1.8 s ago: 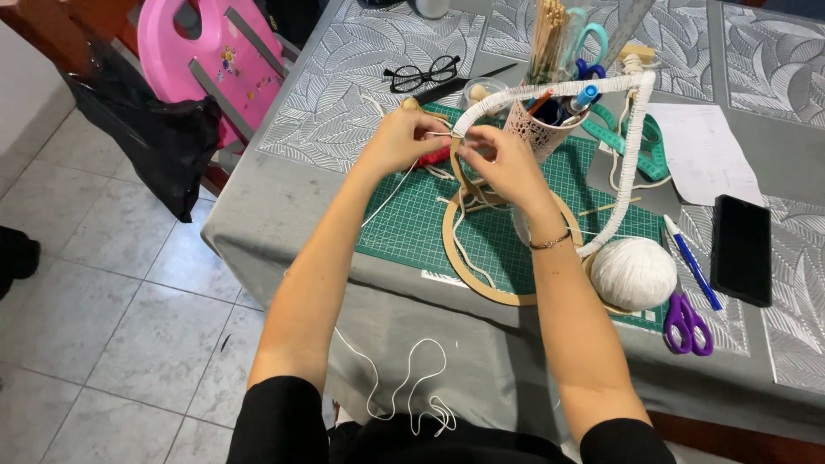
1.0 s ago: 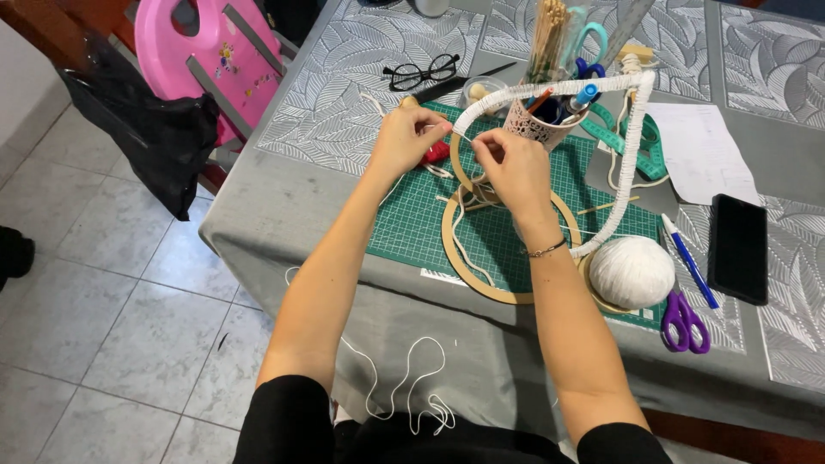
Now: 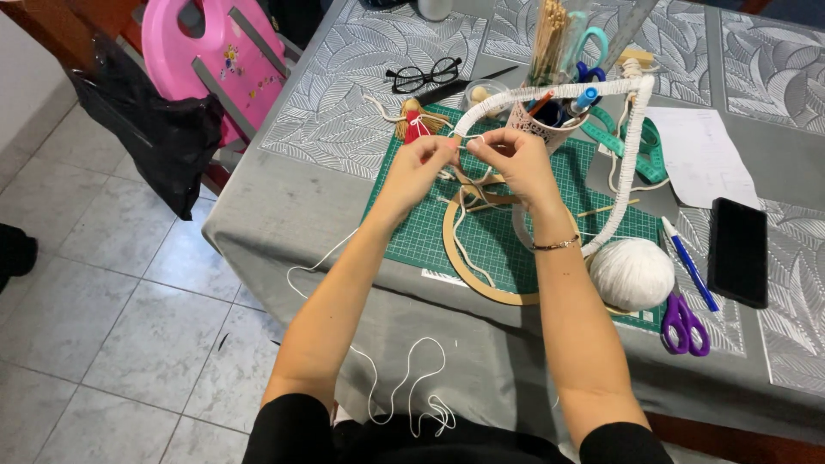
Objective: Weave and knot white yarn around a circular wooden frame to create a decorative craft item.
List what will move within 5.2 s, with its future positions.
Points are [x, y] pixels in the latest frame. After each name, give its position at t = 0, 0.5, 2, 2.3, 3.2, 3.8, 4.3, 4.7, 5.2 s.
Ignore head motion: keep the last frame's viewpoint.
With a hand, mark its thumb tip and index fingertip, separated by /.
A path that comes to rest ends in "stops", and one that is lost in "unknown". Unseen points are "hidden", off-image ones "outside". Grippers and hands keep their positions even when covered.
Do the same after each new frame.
white yarn strand: [462, 139] [455, 136] [455, 141] [457, 143] [458, 144] [483, 158] [484, 227] [479, 222] [470, 192]
left hand: [458, 147]/[465, 159] [439, 132]/[435, 122] [453, 147]/[451, 142] [452, 151]/[461, 131] [460, 146]/[462, 127] [459, 142]/[462, 128] [459, 138]/[458, 129] [456, 145]/[454, 130] [462, 167]/[451, 144]
right hand: [469, 146]/[476, 143] [455, 145]/[475, 145] [472, 143]/[483, 135] [478, 148]/[469, 138] [455, 159]/[463, 139] [517, 185]/[512, 190] [527, 407]/[511, 381] [522, 226]/[525, 213] [469, 173]/[473, 173]

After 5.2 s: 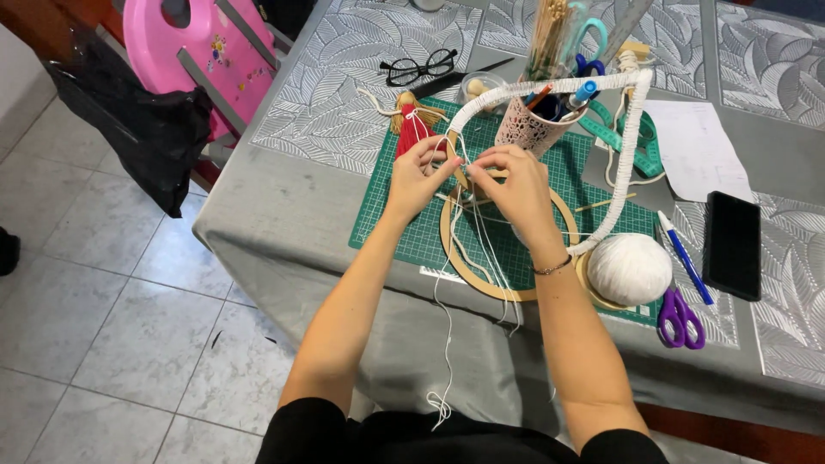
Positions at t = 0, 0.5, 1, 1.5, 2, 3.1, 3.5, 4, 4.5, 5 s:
white yarn strand: [468, 187] [477, 228] [477, 238] [471, 204] [471, 192] [461, 159] [447, 157] [455, 141] stops
left hand: [460, 162]/[448, 138] [459, 160]/[453, 140] [461, 160]/[454, 140] [461, 163]/[452, 139] [461, 162]/[452, 140] [439, 131]/[441, 133] [389, 107]/[394, 108] [436, 137]/[441, 106] [445, 126]/[447, 122] [440, 127]/[441, 125]
right hand: [467, 168]/[471, 168] [507, 355]/[511, 356] [542, 392]/[535, 368] [470, 178]/[478, 174] [504, 200]/[505, 204] [462, 168]/[474, 158] [482, 148]/[484, 138] [463, 153]/[468, 133] [464, 139]/[465, 141] [468, 145]/[473, 150]

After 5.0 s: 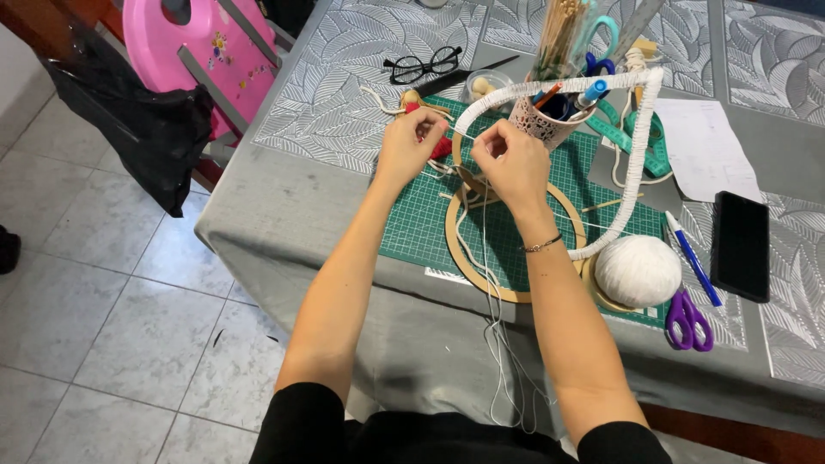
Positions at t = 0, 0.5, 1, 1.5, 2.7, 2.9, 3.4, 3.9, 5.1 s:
white yarn strand: [462, 134] [464, 136] [436, 141] [460, 139] [462, 138] [458, 137] [456, 137] [456, 144] [407, 163]
left hand: [446, 125]/[447, 123] [442, 125]/[445, 126] [428, 102]/[433, 99] [465, 151]/[459, 138] [459, 143]/[454, 142] [453, 141]/[461, 138] [457, 145]/[457, 135] [442, 138]/[450, 142] [319, 177]/[327, 194]
right hand: [475, 144]/[480, 149] [476, 147]/[482, 151] [425, 166]/[445, 138] [471, 149]/[474, 153] [466, 148]/[465, 142] [458, 145]/[463, 135] [460, 150]/[470, 141] [448, 136]/[454, 139] [449, 132]/[453, 137]

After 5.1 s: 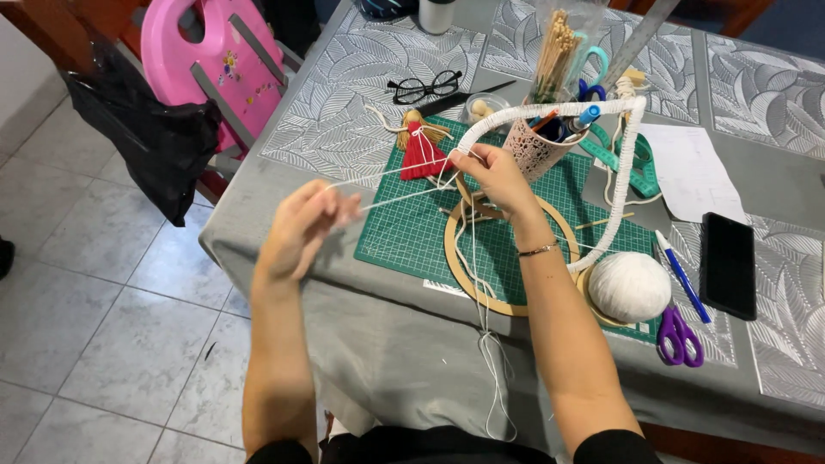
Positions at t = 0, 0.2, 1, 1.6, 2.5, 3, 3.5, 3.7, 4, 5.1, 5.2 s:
white yarn strand: [406, 183] [374, 235] [427, 191] [405, 205] [398, 217] [449, 164] [477, 161] [454, 154] [454, 157] [462, 152] [462, 153]
left hand: [321, 195]/[328, 211] [274, 314]/[290, 314] [445, 205]/[439, 204] [414, 333]/[407, 325] [399, 371]/[399, 357] [434, 168]/[439, 168] [436, 151]/[435, 151] [443, 154]/[447, 147] [452, 157]/[452, 155] [450, 141]/[450, 142] [450, 143]/[449, 144]
right hand: [446, 154]/[450, 159] [445, 155]/[448, 160] [445, 156]/[452, 164] [443, 154]/[444, 161] [439, 156]/[446, 162] [460, 172]/[465, 161] [534, 178]/[534, 182] [478, 171]/[480, 151] [456, 165]/[461, 155] [476, 162]/[475, 160] [474, 162]/[473, 164]

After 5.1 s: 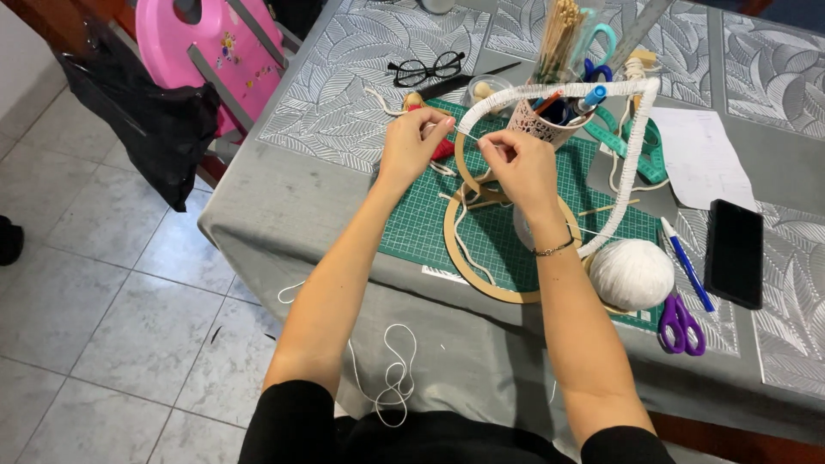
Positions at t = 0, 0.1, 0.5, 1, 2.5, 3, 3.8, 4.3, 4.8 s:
white yarn strand: [465, 134] [465, 135] [472, 140] [460, 136] [453, 146] [458, 141] stops
left hand: [453, 123]/[453, 124] [453, 124]/[452, 125] [470, 156]/[474, 154] [445, 144]/[451, 149] [447, 155]/[442, 150] [450, 150]/[440, 152] [457, 150]/[457, 139] [463, 154]/[465, 146] [461, 147]/[459, 141]
right hand: [479, 144]/[479, 142] [478, 144]/[476, 146] [489, 139]/[492, 147] [469, 146]/[481, 145] [459, 149]/[479, 144] [465, 147]/[484, 149] [464, 152]/[463, 142] [460, 151]/[464, 148] [471, 142]/[472, 144]

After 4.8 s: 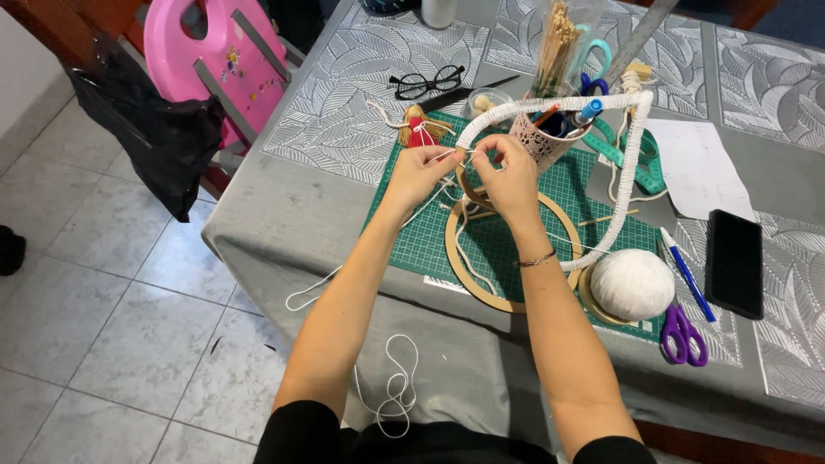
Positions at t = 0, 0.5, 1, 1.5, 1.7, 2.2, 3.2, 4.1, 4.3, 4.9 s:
white yarn strand: [464, 152] [466, 152] [484, 182] [513, 169] [526, 182] [533, 224] [495, 205] [485, 225] stops
left hand: [465, 157]/[463, 151] [466, 157]/[467, 151] [447, 172]/[448, 169] [427, 165]/[430, 169] [423, 168]/[428, 176] [423, 171]/[424, 181] [431, 178]/[427, 185] [430, 179]/[423, 192] [431, 179]/[425, 188] [432, 185]/[428, 185]
right hand: [474, 153]/[476, 155] [490, 144]/[474, 169] [556, 231]/[546, 231] [642, 212]/[609, 195] [708, 275]/[666, 241] [746, 429]/[715, 414] [507, 193]/[510, 198] [481, 337]/[476, 321] [494, 213]/[497, 205] [482, 314]/[476, 303]

